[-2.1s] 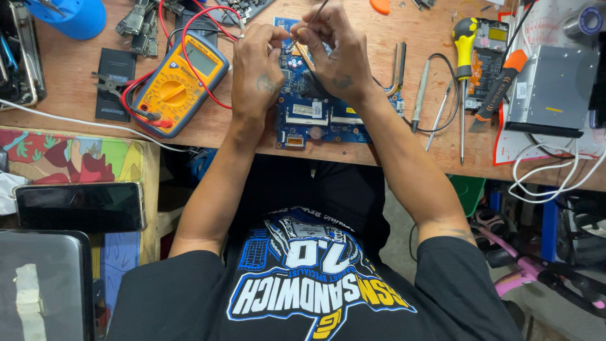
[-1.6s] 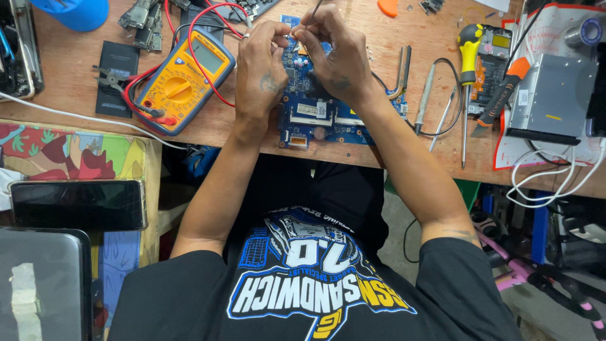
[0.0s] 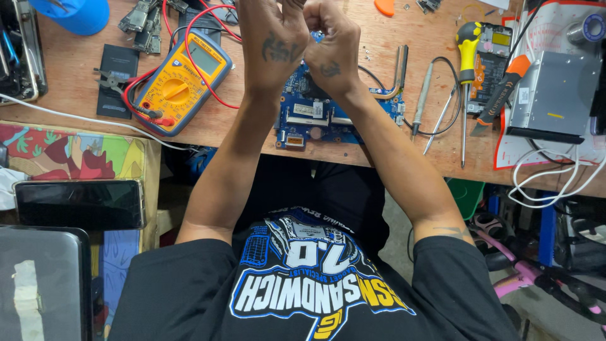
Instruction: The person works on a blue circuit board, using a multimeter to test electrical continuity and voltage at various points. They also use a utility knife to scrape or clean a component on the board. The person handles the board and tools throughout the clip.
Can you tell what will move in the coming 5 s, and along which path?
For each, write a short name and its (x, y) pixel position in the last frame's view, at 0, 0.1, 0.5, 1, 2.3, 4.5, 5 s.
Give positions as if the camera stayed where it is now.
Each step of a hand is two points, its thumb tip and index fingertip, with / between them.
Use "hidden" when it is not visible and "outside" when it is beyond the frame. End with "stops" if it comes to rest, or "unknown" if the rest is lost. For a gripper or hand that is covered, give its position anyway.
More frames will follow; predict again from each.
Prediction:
blue circuit board: (322, 104) (322, 104) (322, 104) (322, 104) (322, 104) (338, 95) (340, 96)
copper heat pipe heatsink: (377, 95) (377, 95) (377, 95) (377, 95) (377, 95) (357, 92) (358, 94)
right hand: (296, 27)/(297, 21) (299, 28)/(300, 24) (296, 25)/(297, 28) (284, 33)/(286, 21) (288, 28)/(289, 21) unknown

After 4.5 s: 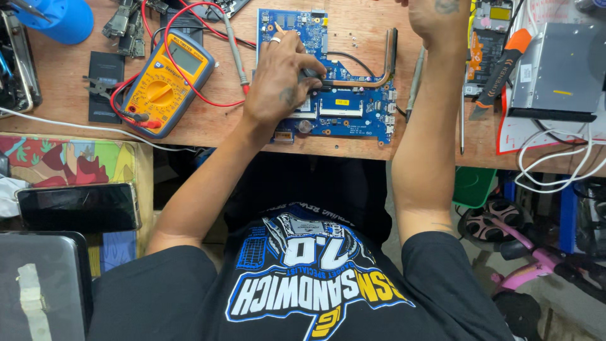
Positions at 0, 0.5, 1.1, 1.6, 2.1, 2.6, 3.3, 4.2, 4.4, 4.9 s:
copper heat pipe heatsink: (348, 82) (350, 84) (352, 85) (355, 80) (359, 78) (324, 36) (352, 57) (377, 18) (384, 16) (395, 26)
red-handled thin screwdriver: hidden hidden hidden (427, 17) (425, 17) (413, 21) hidden hidden (411, 26) (411, 26)
left hand: (331, 82)/(332, 68) (342, 87)/(336, 78) (333, 80)/(327, 83) (336, 76)/(329, 78) (350, 67)/(338, 74) (326, 38)/(315, 41) (348, 66)/(339, 66) (330, 66)/(343, 60) (321, 62)/(330, 50) (314, 70)/(321, 58)

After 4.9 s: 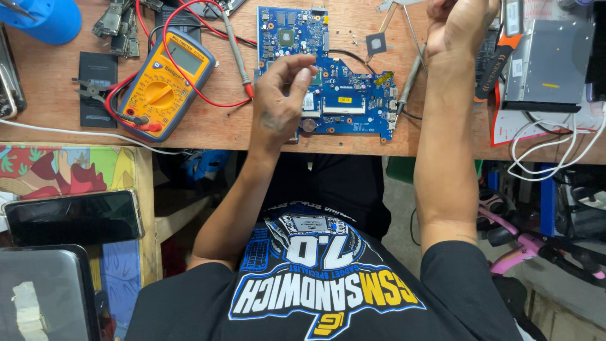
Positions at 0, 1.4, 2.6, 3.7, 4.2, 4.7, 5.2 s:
copper heat pipe heatsink: (388, 17) (324, 7) hidden outside stops
red-handled thin screwdriver: (410, 25) (410, 25) outside (370, 24) outside outside outside
left hand: (310, 65)/(316, 53) (298, 25)/(303, 16) outside outside/(239, 2) (241, 11)/(247, 0) (247, 19)/(249, 6) (249, 18)/(251, 5)
right hand: outside outside (475, 10)/(474, 18) outside outside (394, 12)/(399, 5) outside

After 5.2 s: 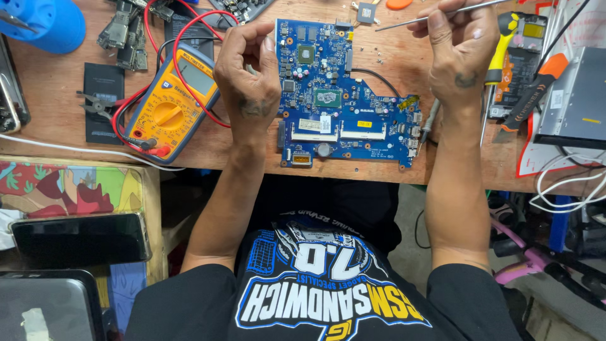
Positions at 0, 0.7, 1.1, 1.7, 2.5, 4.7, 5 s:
blue circuit board: (337, 102) (337, 100) (337, 103) (337, 103) (336, 96) (354, 112) (355, 107)
red-handled thin screwdriver: (450, 12) outside (409, 27) (440, 71) stops
black multimeter probe: (431, 118) (431, 118) (431, 118) (440, 106) hidden hidden hidden
left hand: (269, 38)/(272, 26) (277, 40)/(279, 29) (281, 42)/(284, 32) (255, 79)/(254, 70) (307, 118)/(312, 107) (402, 175)/(424, 124) (404, 166)/(422, 114)
right hand: (434, 13)/(442, 12) (446, 18)/(454, 6) (427, 53)/(435, 37) (428, 103)/(448, 93) outside/(584, 76) unknown

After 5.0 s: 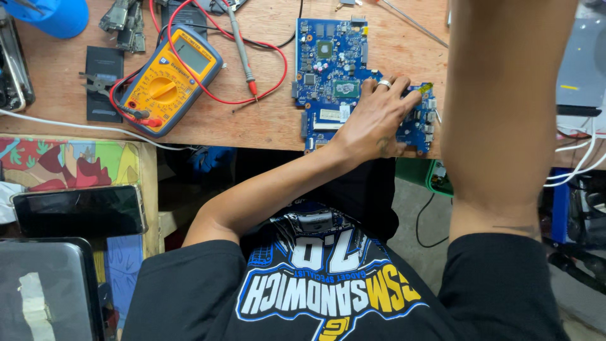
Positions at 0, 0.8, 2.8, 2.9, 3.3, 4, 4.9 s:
red multimeter probe: (242, 53) (242, 53) (240, 14) (239, 16) (252, 28) (248, 27) (267, 26)
left hand: (400, 150)/(417, 97) (420, 137)/(429, 96) (266, 2)/outside (260, 7)/(253, 1) (283, 29)/(272, 23) (279, 27)/(269, 16) (303, 24)/(299, 24)

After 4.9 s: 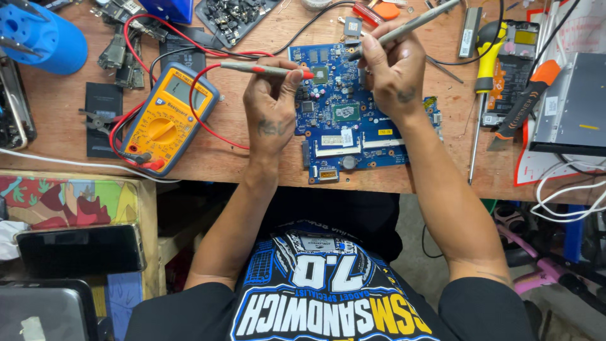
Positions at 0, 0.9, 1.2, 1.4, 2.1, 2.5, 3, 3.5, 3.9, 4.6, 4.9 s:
red multimeter probe: (265, 70) (274, 76) (277, 77) (277, 76) (275, 75) (273, 76) (276, 76) (276, 75) (275, 70) (271, 61) (268, 60)
black multimeter probe: (407, 28) (388, 29) (386, 29) (385, 28) (384, 31) (383, 31) stops
right hand: (366, 39)/(368, 44) (351, 41)/(355, 42) (348, 42)/(352, 44) (348, 41)/(351, 46) (349, 42)/(351, 46) (349, 42)/(350, 45) (348, 41)/(351, 44) (347, 41)/(350, 45) (345, 41)/(350, 42) (342, 43)/(346, 44) (347, 41)/(349, 43)

